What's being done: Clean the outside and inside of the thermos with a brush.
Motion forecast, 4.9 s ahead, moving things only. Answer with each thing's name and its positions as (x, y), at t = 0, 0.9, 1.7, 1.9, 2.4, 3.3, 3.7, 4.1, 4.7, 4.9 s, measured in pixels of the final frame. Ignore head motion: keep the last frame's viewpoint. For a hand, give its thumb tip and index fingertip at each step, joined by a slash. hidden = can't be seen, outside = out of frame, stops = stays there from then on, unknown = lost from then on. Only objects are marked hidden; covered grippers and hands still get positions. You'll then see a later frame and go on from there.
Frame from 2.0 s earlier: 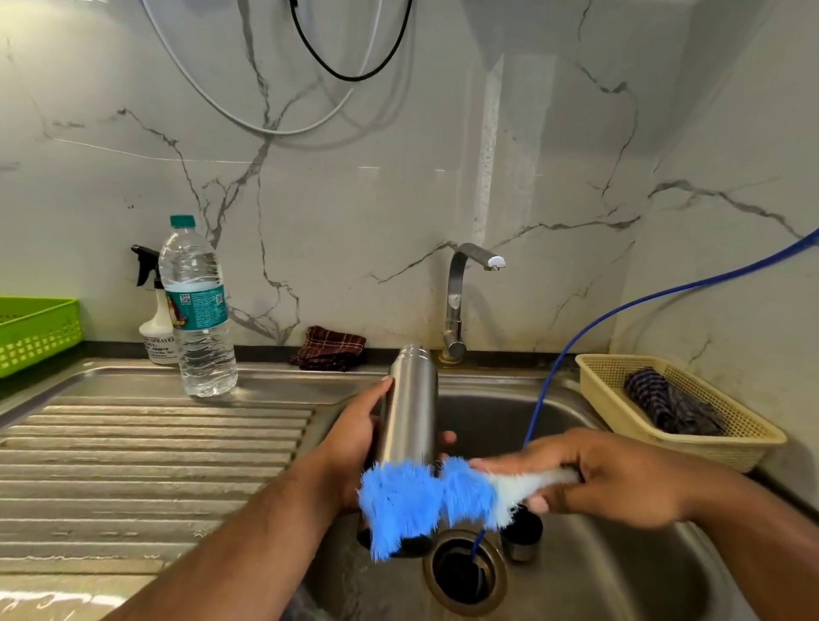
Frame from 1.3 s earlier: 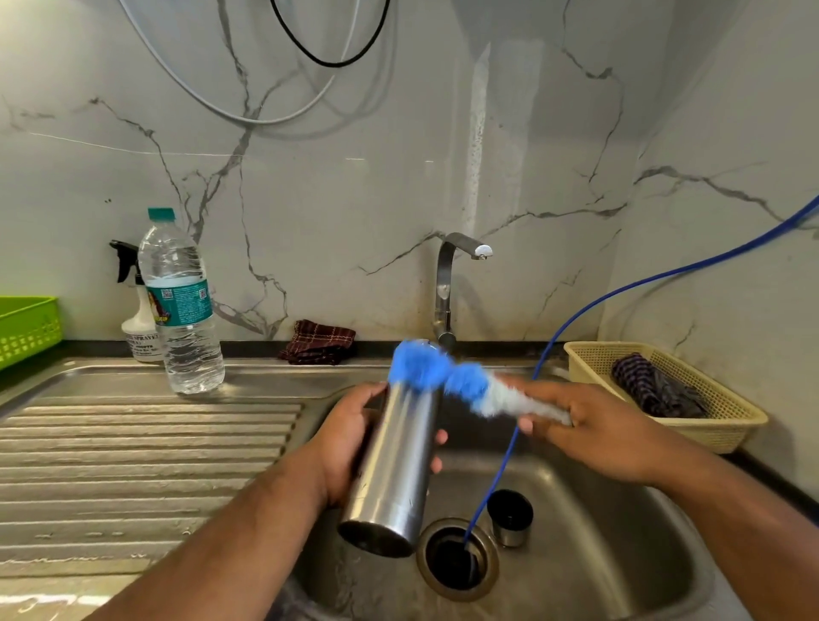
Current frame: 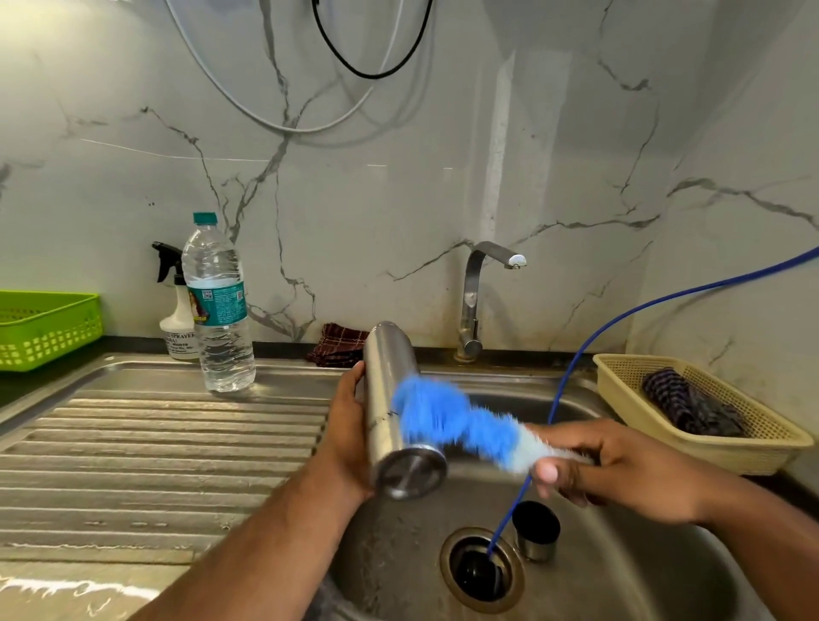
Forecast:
stainless steel thermos: (390, 407) (421, 439) (429, 455) (427, 450) (424, 432) (409, 423) (405, 412) (404, 415) (404, 427) (409, 418)
blue and white bottle brush: (520, 447) (518, 455) (521, 407) (523, 395) (514, 457) (565, 438) (544, 447) (529, 435) (552, 421) (515, 445)
left hand: (375, 361)/(424, 386) (404, 376)/(436, 408) (429, 390)/(448, 422) (431, 382)/(447, 417) (407, 381)/(436, 408) (394, 392)/(408, 407) (399, 390)/(416, 406) (395, 393)/(423, 416) (389, 389)/(415, 412) (393, 394)/(427, 423)
right hand: (534, 465)/(498, 443) (538, 466)/(500, 425) (540, 422)/(516, 384) (544, 410)/(519, 372) (535, 467)/(501, 421) (583, 450)/(554, 409) (562, 453)/(528, 406) (549, 448)/(519, 395) (566, 434)/(544, 385) (531, 451)/(503, 401)

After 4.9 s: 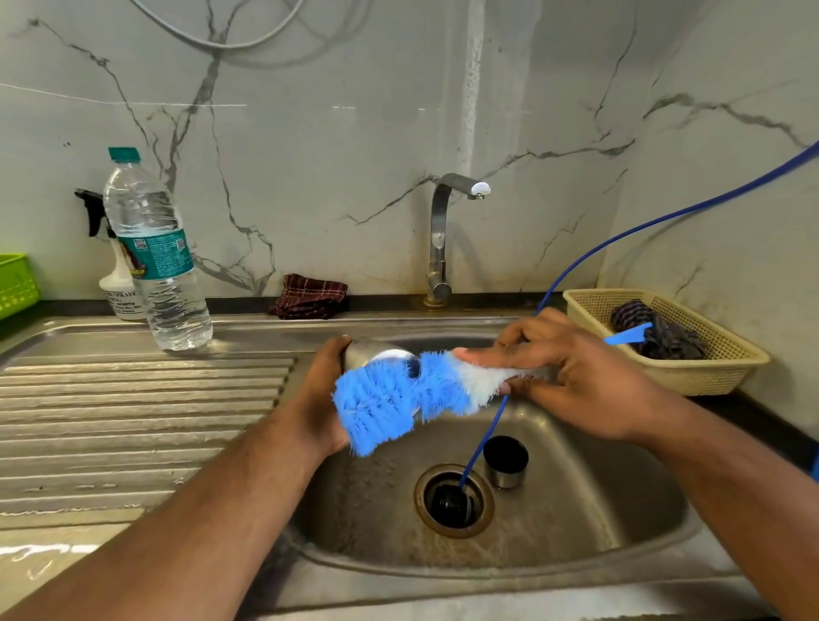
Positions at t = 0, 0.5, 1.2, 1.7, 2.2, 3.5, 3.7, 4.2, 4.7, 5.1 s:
stainless steel thermos: (371, 362) (369, 383) (384, 371) (392, 377) (392, 403) (393, 369) (414, 394) (418, 408) (399, 363) (376, 385)
blue and white bottle brush: (477, 380) (495, 362) (497, 339) (500, 330) (488, 334) (524, 313) (502, 327) (494, 352) (479, 322) (501, 337)
left hand: (353, 339)/(390, 366) (358, 322)/(389, 349) (356, 305)/(403, 342) (376, 307)/(409, 338) (443, 370)/(415, 342) (430, 374)/(406, 331) (448, 422)/(440, 356) (445, 437)/(442, 374) (437, 380)/(407, 335) (417, 348)/(390, 323)
right hand: (494, 386)/(463, 337) (507, 377)/(482, 331) (514, 366)/(489, 316) (516, 360)/(496, 324) (510, 355)/(483, 301) (540, 334)/(520, 290) (525, 344)/(499, 299) (515, 365)/(485, 318) (504, 346)/(478, 289) (525, 357)/(491, 319)

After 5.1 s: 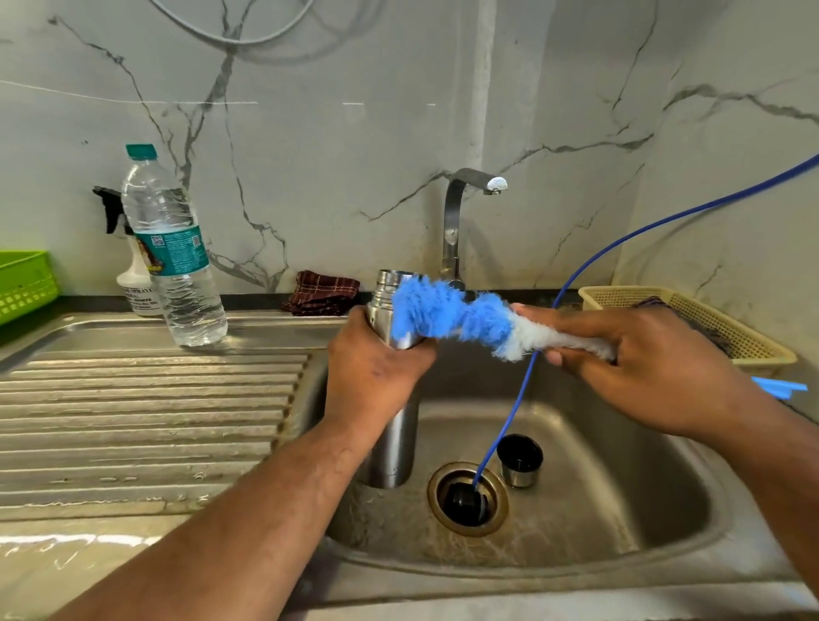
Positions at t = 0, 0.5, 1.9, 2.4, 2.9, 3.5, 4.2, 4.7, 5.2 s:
stainless steel thermos: (392, 382) (395, 381) (452, 411) (403, 376) (410, 399) (406, 379) (407, 372) (389, 362) (401, 366)
blue and white bottle brush: (521, 334) (539, 329) (563, 339) (556, 319) (524, 312) (511, 303) (521, 302) (563, 326) (550, 326)
left hand: (432, 344)/(405, 320) (438, 343)/(408, 322) (493, 426)/(480, 382) (436, 325)/(388, 312) (458, 344)/(426, 324) (452, 339)/(407, 309) (444, 317)/(411, 301) (339, 313)/(370, 331) (380, 349)/(405, 361)
right hand: (545, 354)/(511, 316) (555, 347)/(543, 334) (581, 358)/(558, 324) (577, 341)/(555, 315) (563, 332)/(516, 273) (562, 329)/(517, 270) (551, 326)/(522, 268) (585, 336)/(557, 279) (574, 339)/(542, 292)

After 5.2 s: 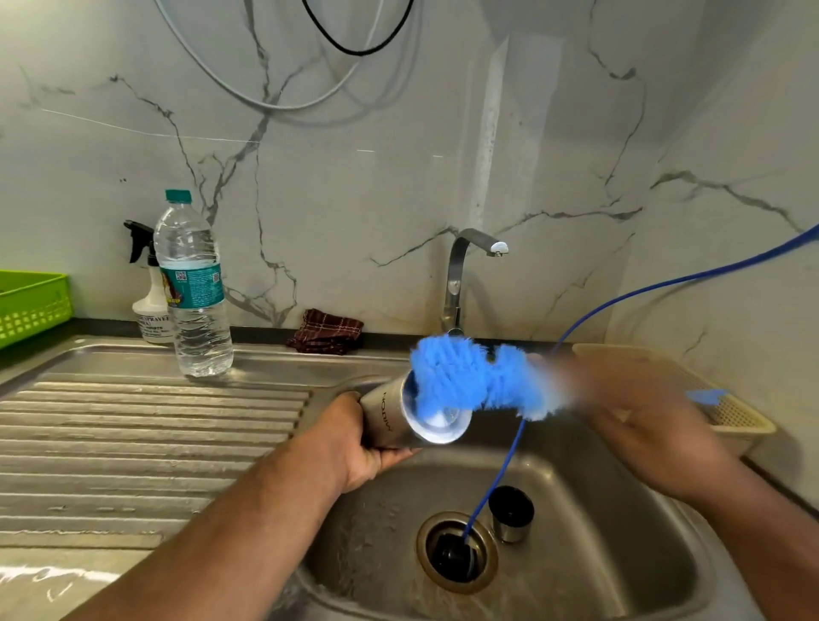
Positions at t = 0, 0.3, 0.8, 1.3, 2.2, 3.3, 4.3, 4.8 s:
stainless steel thermos: (401, 411) (397, 409) (390, 411) (401, 415) (383, 402) (379, 402) (371, 400) (367, 401)
blue and white bottle brush: (544, 384) (554, 382) (550, 417) (602, 407) (553, 427) (542, 417) (538, 407) (532, 416)
left hand: (381, 393)/(405, 406) (376, 394)/(395, 408) (371, 396)/(387, 410) (372, 394)/(394, 405) (344, 374)/(360, 371) (348, 379)/(372, 380) (344, 381)/(368, 382) (348, 381)/(374, 379)
right hand: (566, 398)/(537, 353) (585, 392)/(554, 350) (567, 416)/(527, 378) (611, 425)/(608, 426) (552, 424)/(565, 439) (542, 420)/(536, 416) (539, 421)/(537, 417) (535, 427)/(534, 423)

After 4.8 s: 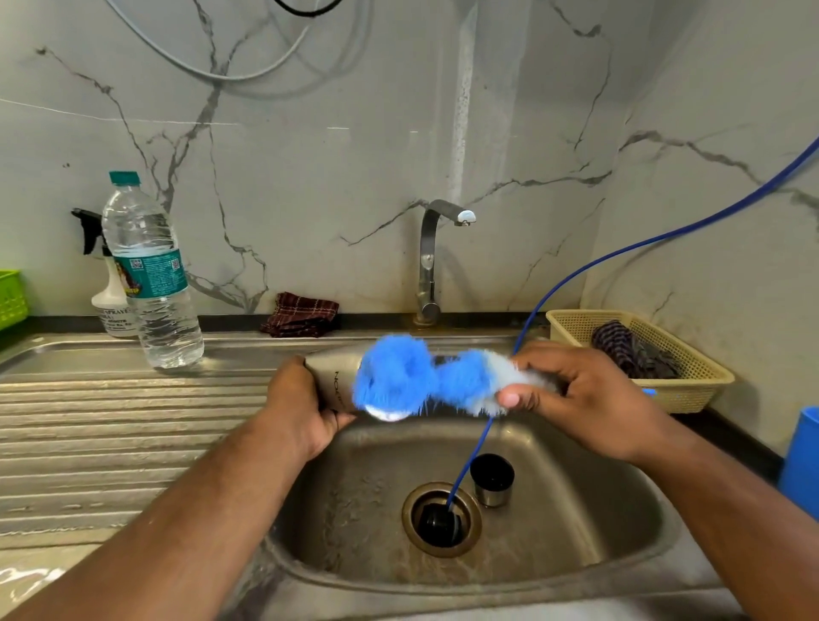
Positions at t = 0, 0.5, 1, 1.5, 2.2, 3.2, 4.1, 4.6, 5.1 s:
stainless steel thermos: (340, 380) (341, 383) (348, 381) (348, 388) (379, 419) (397, 411) (444, 488) (420, 455) (408, 425)
blue and white bottle brush: (499, 382) (490, 395) (523, 385) (507, 394) (548, 325) (549, 337) (496, 353) (515, 338) (473, 361)
left hand: (320, 361)/(347, 357) (318, 360)/(348, 358) (312, 355)/(339, 356) (320, 360)/(351, 361) (421, 382)/(399, 359) (439, 373)/(415, 335) (483, 473)/(493, 427) (472, 423)/(468, 386) (456, 391)/(437, 367)
right hand: (501, 391)/(501, 388) (490, 402)/(496, 408) (530, 392)/(526, 392) (507, 409)/(509, 404) (544, 348)/(544, 321) (553, 349)/(548, 324) (519, 360)/(501, 321) (536, 347)/(519, 319) (496, 368)/(479, 330)

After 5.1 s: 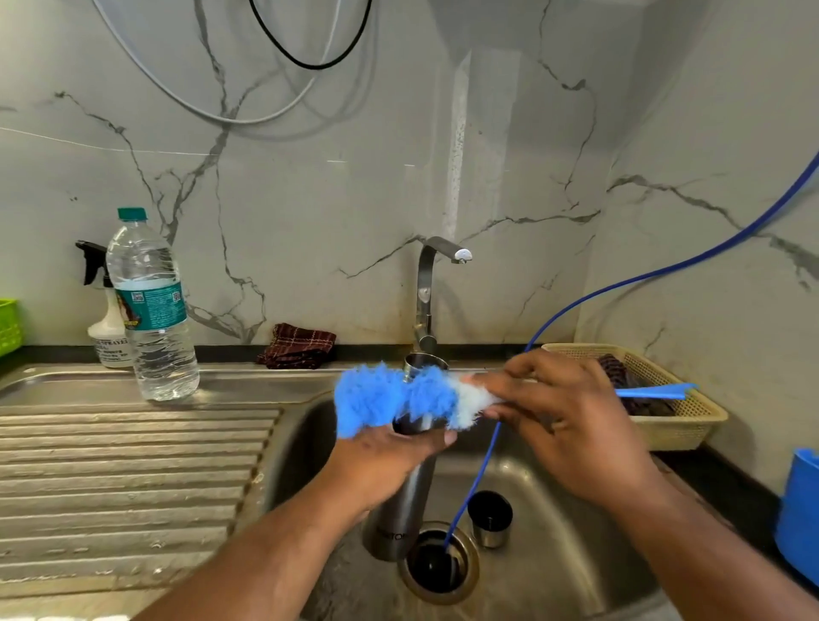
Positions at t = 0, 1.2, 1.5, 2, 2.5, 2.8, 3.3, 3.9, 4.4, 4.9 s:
stainless steel thermos: (406, 464) (387, 402) (357, 420) (368, 410) (366, 397) (353, 392) (368, 396) (378, 395) (351, 379) (343, 374)
blue and white bottle brush: (471, 399) (558, 368) (559, 373) (489, 407) (492, 408) (486, 398) (491, 403) (482, 370) (474, 387) (491, 372)
left hand: (454, 429)/(435, 403) (429, 430)/(405, 366) (425, 442)/(415, 363) (430, 458)/(440, 377) (433, 461)/(453, 378) (423, 451)/(440, 358) (434, 473)/(452, 335) (402, 439)/(404, 348) (353, 433)/(377, 347) (350, 432)/(369, 344)
right hand: (493, 407)/(476, 369) (582, 373)/(565, 344) (598, 365)/(563, 350) (506, 413)/(504, 402) (517, 416)/(520, 422) (494, 400)/(505, 405) (466, 462)/(479, 359) (524, 370)/(527, 341) (550, 383)/(552, 405) (598, 359)/(577, 352)

